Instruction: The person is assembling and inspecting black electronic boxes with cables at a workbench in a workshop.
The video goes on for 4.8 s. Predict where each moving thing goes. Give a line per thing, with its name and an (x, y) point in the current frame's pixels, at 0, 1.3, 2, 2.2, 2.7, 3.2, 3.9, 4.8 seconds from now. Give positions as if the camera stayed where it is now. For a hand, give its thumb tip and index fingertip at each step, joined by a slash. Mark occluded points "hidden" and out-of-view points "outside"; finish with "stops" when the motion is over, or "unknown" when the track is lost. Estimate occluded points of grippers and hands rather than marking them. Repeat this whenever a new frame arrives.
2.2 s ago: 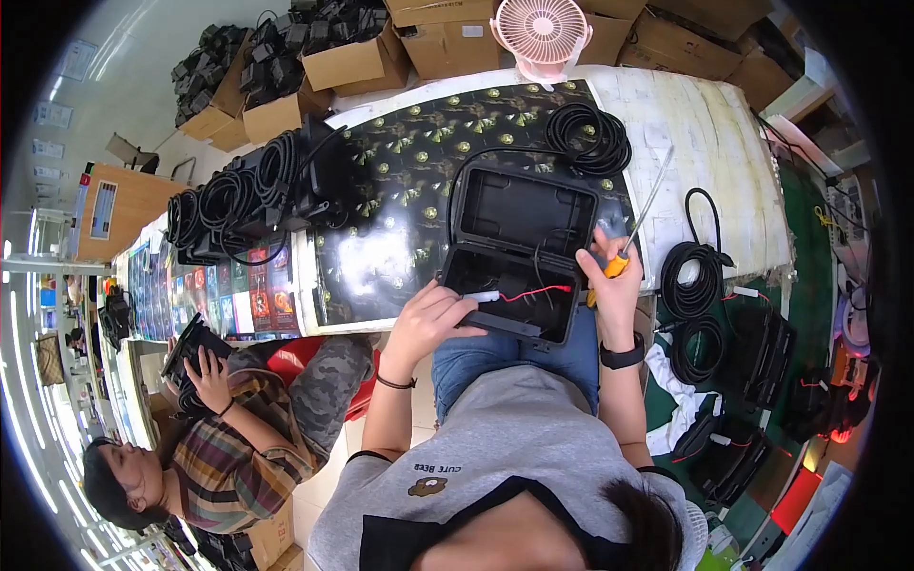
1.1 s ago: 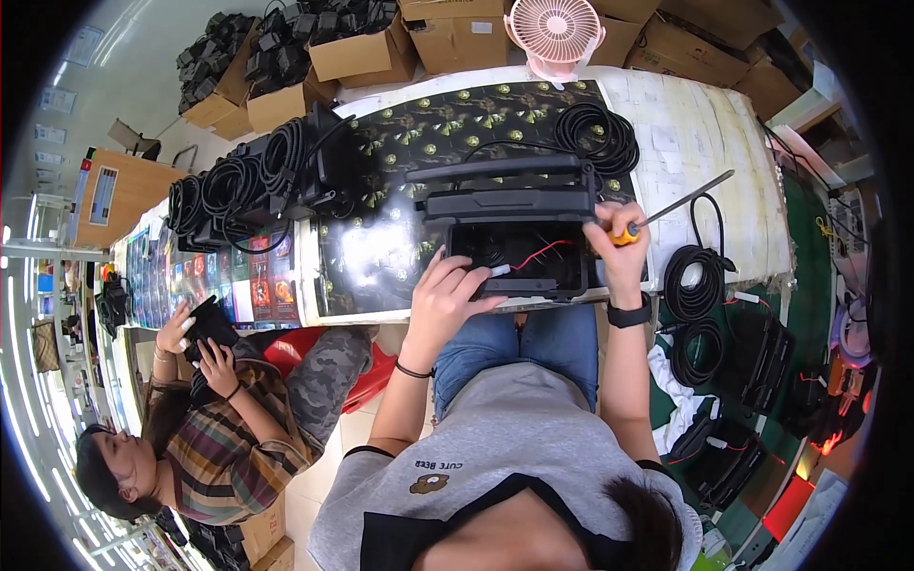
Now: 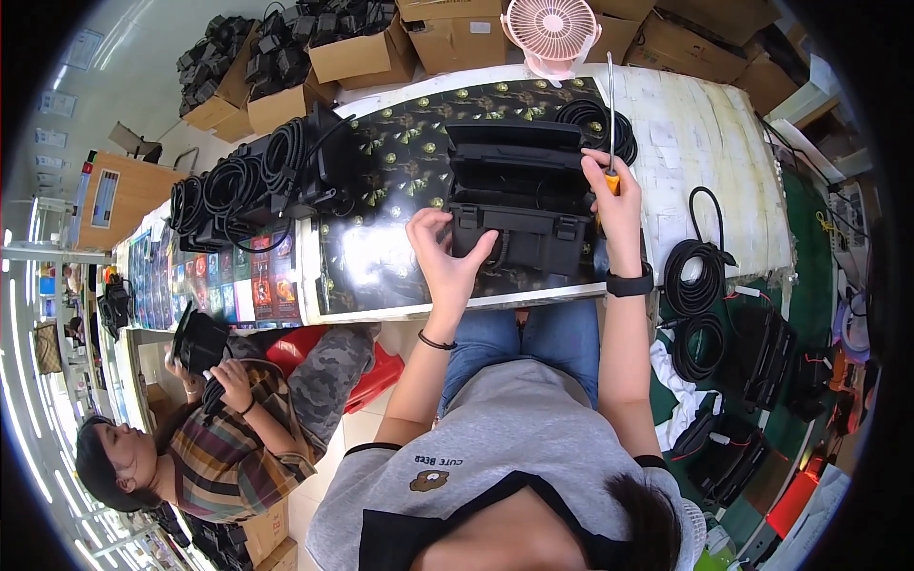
black hinged box with solar panel: (520, 203) (513, 223) (510, 228) (511, 226) (511, 226) (501, 217) (500, 217) (499, 197)
yellow-handled screwdriver: (611, 160) (611, 203) (607, 203) (600, 206) (599, 205) (579, 224) (589, 191) (575, 207)
left hand: (491, 234)/(447, 214) (467, 243)/(446, 239) (468, 242)/(451, 248) (462, 224)/(440, 214) (463, 215)/(446, 187) (460, 227)/(422, 183) (455, 232)/(420, 187) (488, 230)/(483, 194)
right hand: (585, 157)/(585, 154) (574, 228)/(580, 204) (572, 226)/(576, 203) (570, 228)/(574, 210) (565, 230)/(567, 220) (550, 245)/(567, 210) (548, 200)/(569, 194) (582, 244)/(598, 211)

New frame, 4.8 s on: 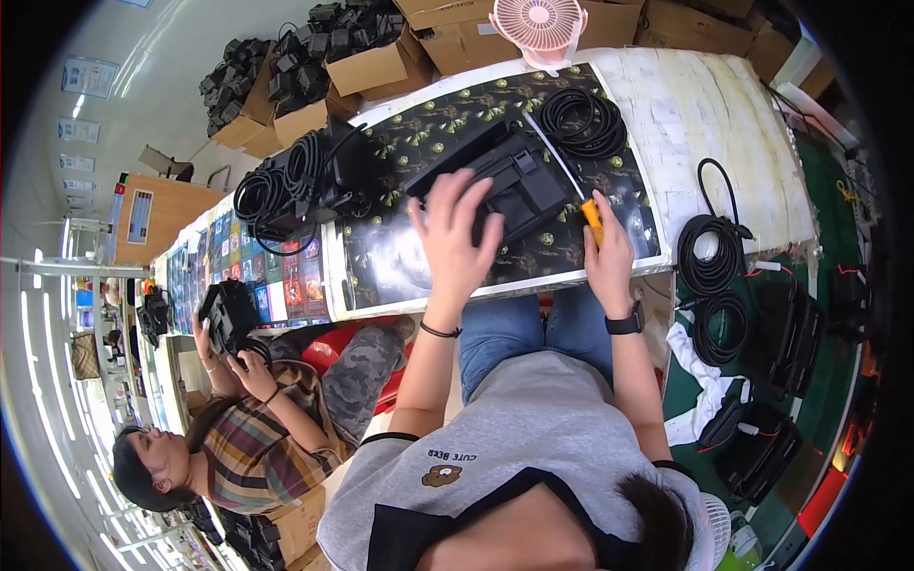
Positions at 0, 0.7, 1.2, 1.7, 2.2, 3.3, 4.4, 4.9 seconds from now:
black hinged box with solar panel: (500, 186) (484, 164) (489, 160) (478, 161) (475, 161) (475, 168) (486, 256) (533, 234)
yellow-handled screwdriver: (580, 191) (582, 223) (573, 243) (548, 243) (538, 249) (532, 268) (627, 174) (650, 170)
left hand: (494, 219)/(483, 184) (486, 184)/(468, 179) (489, 162)/(466, 145) (453, 171)/(390, 154) (458, 176)/(403, 158) (460, 190)/(400, 180) (433, 260)/(400, 213) (514, 303)/(473, 298)
right hand: (592, 228)/(602, 192) (589, 255)/(598, 223) (589, 271)/(593, 241) (563, 273)/(564, 243) (563, 273)/(545, 257) (551, 294)/(539, 274) (559, 211)/(588, 208) (598, 191)/(620, 200)

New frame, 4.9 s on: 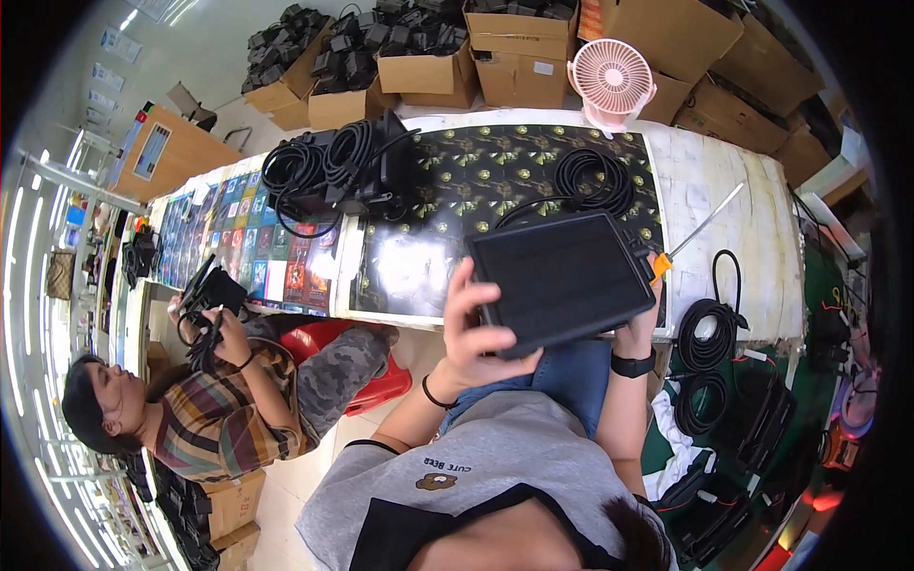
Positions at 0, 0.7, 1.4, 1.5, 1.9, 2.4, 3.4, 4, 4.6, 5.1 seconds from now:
black hinged box with solar panel: (560, 283) (479, 187) (450, 162) (448, 165) (439, 181) (457, 169) (457, 169) (411, 166) (391, 160) (391, 160)
yellow-handled screwdriver: (677, 250) (595, 185) (601, 184) (511, 143) (501, 141) (823, 272) (835, 288) (734, 299) (668, 263) (659, 288)
coiled black cable: (593, 183) (592, 178) (576, 141) (477, 98) (436, 150) (433, 154) (433, 154) (402, 157) (373, 162) (373, 162)
black hinged box with solar panel: hidden hidden hidden hidden (846, 328) (839, 316) (818, 277) (650, 216) (569, 259) (577, 267)
coiled black cable: hidden hidden hidden hidden hidden hidden hidden hidden (562, 254) (567, 273)
left hand: (535, 344)/(509, 333) (457, 209)/(393, 198) (433, 178)/(400, 198) (424, 184)/(397, 199) (432, 181)/(420, 160) (579, 339)/(600, 307) (596, 284)/(596, 248) (469, 139)/(462, 151) (512, 229)/(520, 215) (514, 251)/(517, 226)
right hand: (626, 257)/(643, 270) (583, 220)/(602, 188) (561, 191)/(584, 167) (489, 177)/(501, 140) (508, 176)/(521, 152) (814, 276)/(818, 285) (827, 292)/(829, 292) (695, 257)/(703, 270) (642, 271)/(650, 263) (629, 303)/(641, 283)

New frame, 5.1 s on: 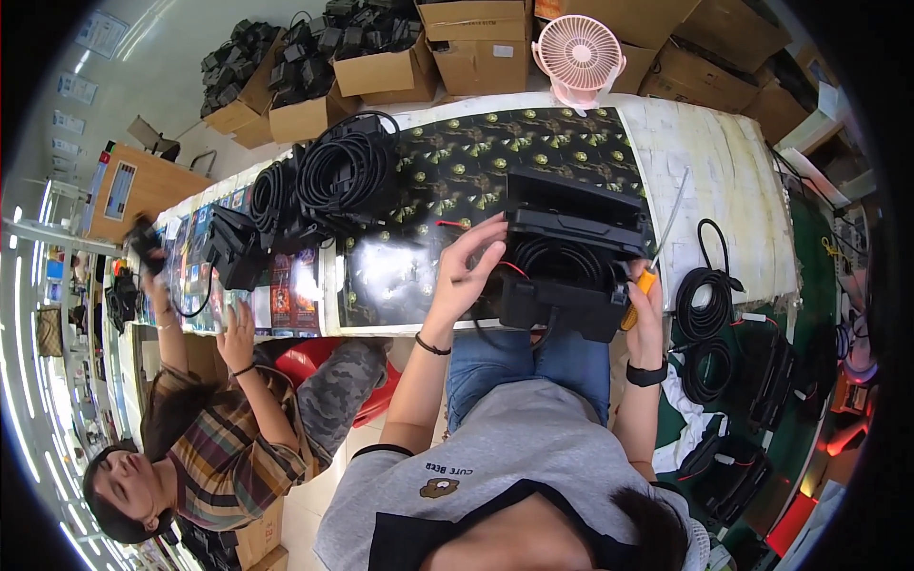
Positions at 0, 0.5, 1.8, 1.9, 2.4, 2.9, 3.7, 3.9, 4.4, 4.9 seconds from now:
yellow-handled screwdriver: (653, 264) (654, 254) (654, 262) (655, 263) (651, 263) (650, 266) (651, 263) (673, 232) (653, 193) (697, 223)
black hinged box with solar panel: (571, 257) (579, 217) (569, 237) (570, 237) (571, 236) (569, 239) (569, 242) (571, 243) (579, 243) (585, 251)
coiled black cable: (561, 264) (561, 257) (463, 221) stops
left hand: (501, 246)/(501, 219) (534, 214)/(511, 162) (510, 333)/(521, 316) (511, 310)/(521, 290) (503, 280)/(525, 253) (587, 317)/(541, 297) (566, 322)/(592, 294) (568, 319)/(592, 295) (572, 316)/(594, 287) (577, 344)/(571, 307)
right hand: (624, 282)/(634, 260) (612, 289)/(636, 235) (613, 292)/(634, 239) (613, 294)/(633, 240) (611, 296)/(630, 246) (612, 301)/(628, 251) (626, 287)/(637, 253) (648, 236)/(655, 225) (625, 202)/(637, 197) (650, 230)/(676, 231)

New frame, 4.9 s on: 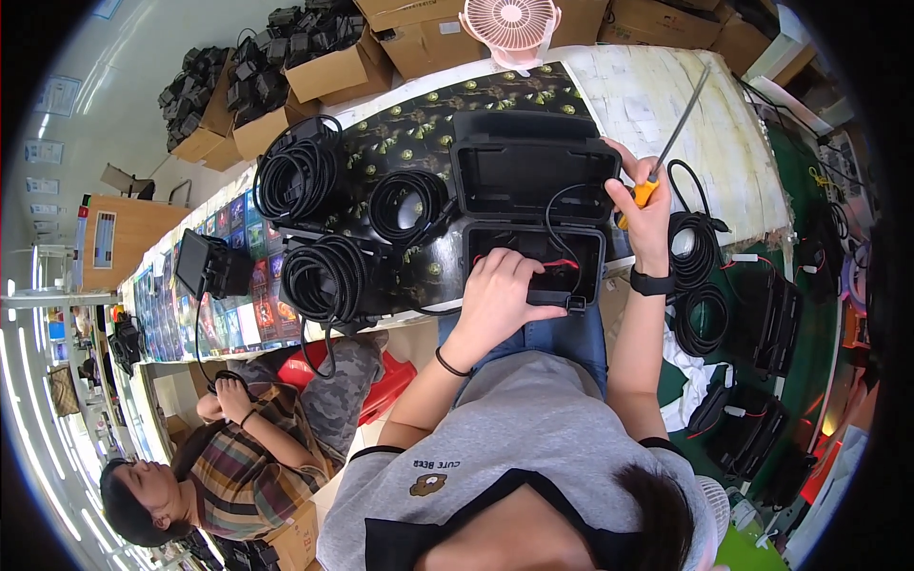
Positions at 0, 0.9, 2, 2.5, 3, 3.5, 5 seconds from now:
yellow-handled screwdriver: (658, 164) (651, 181) (650, 181) (622, 193) (601, 191) (602, 192) (585, 172)
black hinged box with solar panel: (533, 214) (528, 205) (528, 202) (509, 209) (501, 209) (500, 210) (497, 218)
left hand: (552, 311)/(540, 273) (577, 303)/(572, 279) (558, 315)/(572, 305) (562, 277)/(578, 263) (475, 240)/(436, 232) (471, 245)/(447, 245) (468, 250)/(436, 223)
right hand: (607, 180)/(636, 177) (601, 187)/(629, 193) (602, 192)/(629, 195) (575, 204)/(601, 205) (565, 201)/(585, 205) (565, 200)/(587, 206) (552, 196)/(565, 192)

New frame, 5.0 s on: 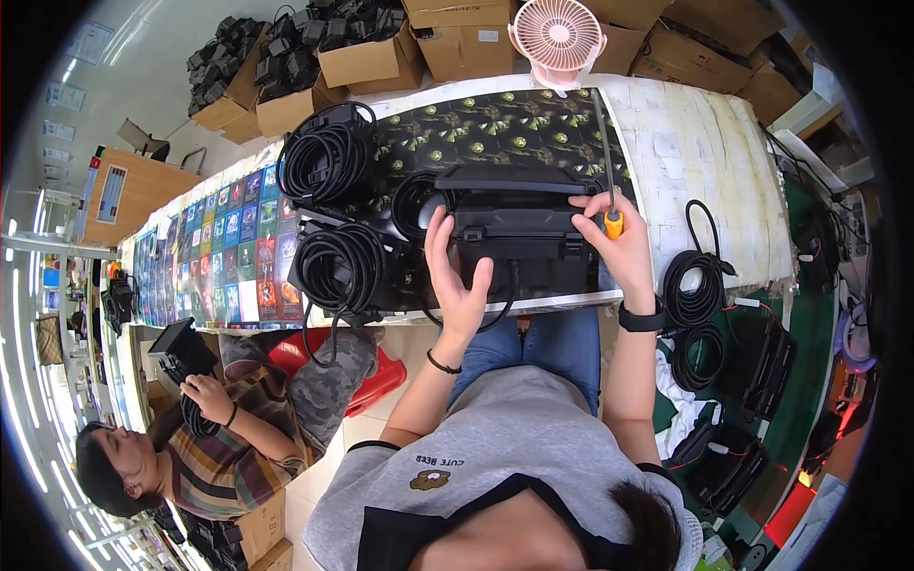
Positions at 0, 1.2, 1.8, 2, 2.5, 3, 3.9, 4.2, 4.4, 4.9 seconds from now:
yellow-handled screwdriver: (611, 200) (614, 209) (605, 197) (628, 204) (636, 250) (626, 263) (585, 258) (579, 263) stops
black hinged box with solar panel: (521, 231) (530, 221) (528, 217) (529, 205) (551, 172) (541, 165) (532, 166) stops
left hand: (489, 258)/(461, 228) (505, 247)/(482, 227) (487, 227)/(468, 198) (487, 203)/(467, 178) (512, 188)/(545, 178) (554, 180)/(534, 175) (517, 194)/(481, 159) stops
right hand: (577, 218)/(590, 216) (580, 220)/(592, 214) (574, 215)/(585, 189) (606, 219)/(622, 196) (626, 275)/(648, 243) (627, 294)/(641, 262) (594, 297)/(600, 267) (598, 286)/(582, 260) (597, 291)/(582, 265) (588, 296)/(594, 265)

